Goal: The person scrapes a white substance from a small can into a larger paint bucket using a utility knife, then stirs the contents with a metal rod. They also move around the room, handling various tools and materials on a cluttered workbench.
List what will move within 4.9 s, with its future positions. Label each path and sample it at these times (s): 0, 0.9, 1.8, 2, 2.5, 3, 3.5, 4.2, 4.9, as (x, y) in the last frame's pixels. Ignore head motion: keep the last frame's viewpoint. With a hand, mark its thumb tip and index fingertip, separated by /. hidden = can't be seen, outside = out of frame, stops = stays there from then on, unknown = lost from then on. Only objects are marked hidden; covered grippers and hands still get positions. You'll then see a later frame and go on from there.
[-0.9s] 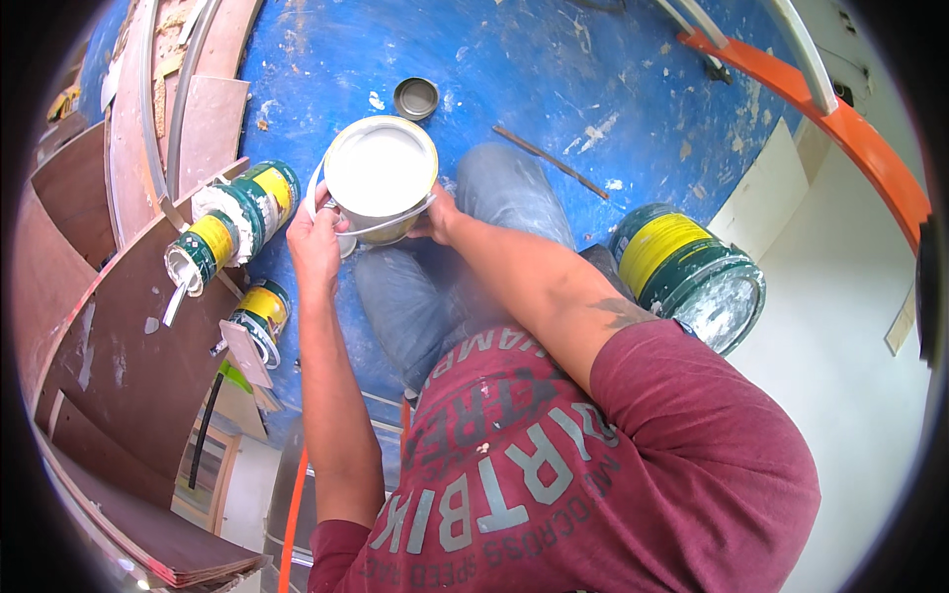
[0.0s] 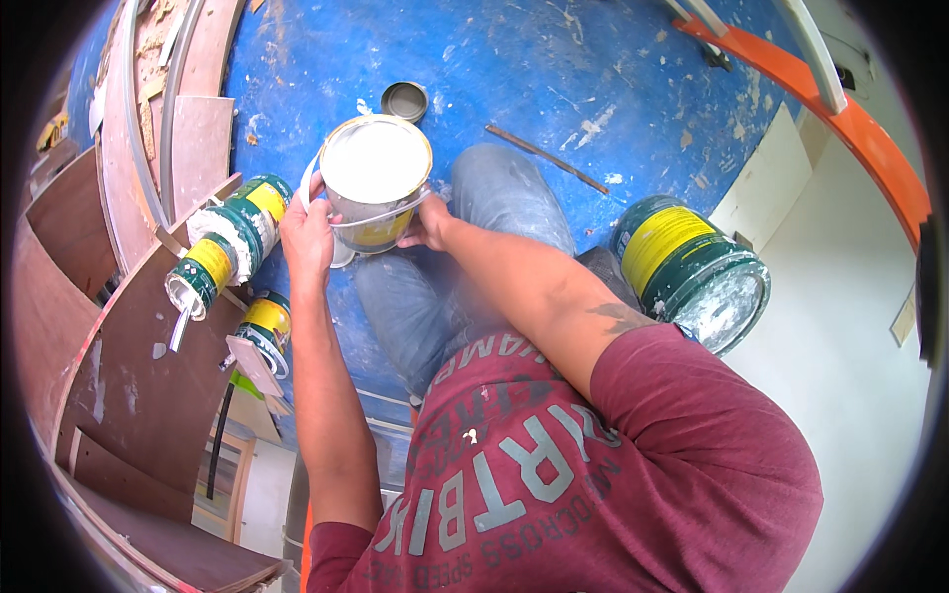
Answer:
left hand: (321, 200)/(322, 171) (322, 192)/(323, 163) (321, 185)/(324, 158) stops

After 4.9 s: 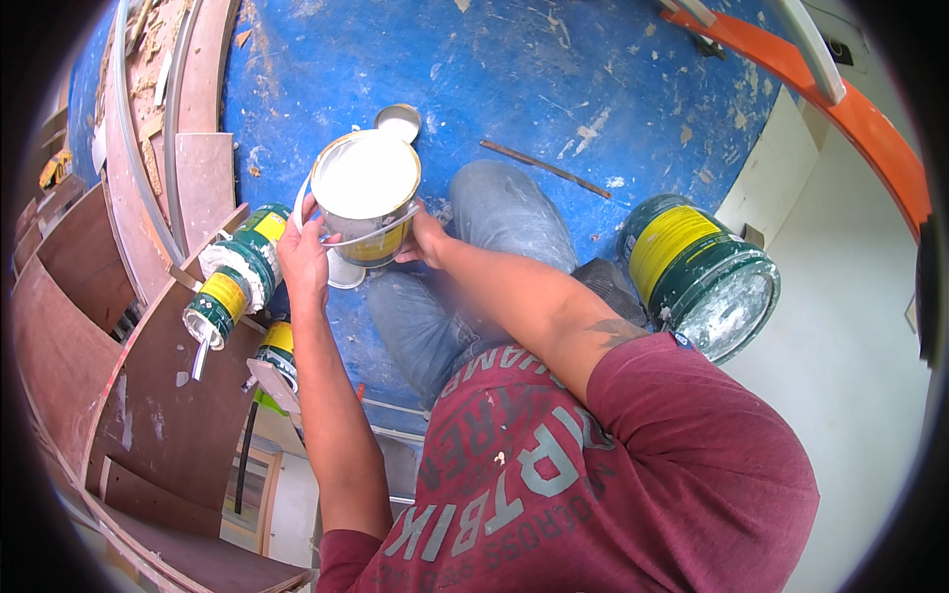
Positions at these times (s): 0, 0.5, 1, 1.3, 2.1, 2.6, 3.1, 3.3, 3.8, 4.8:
left hand: (316, 219)/(314, 194) (316, 218)/(315, 194) (313, 237)/(310, 204) (311, 244)/(307, 212) (313, 229)/(310, 200) (315, 226)/(312, 196) (316, 223)/(315, 192) (317, 222)/(316, 191) (316, 223)/(314, 192) (311, 236)/(308, 203)

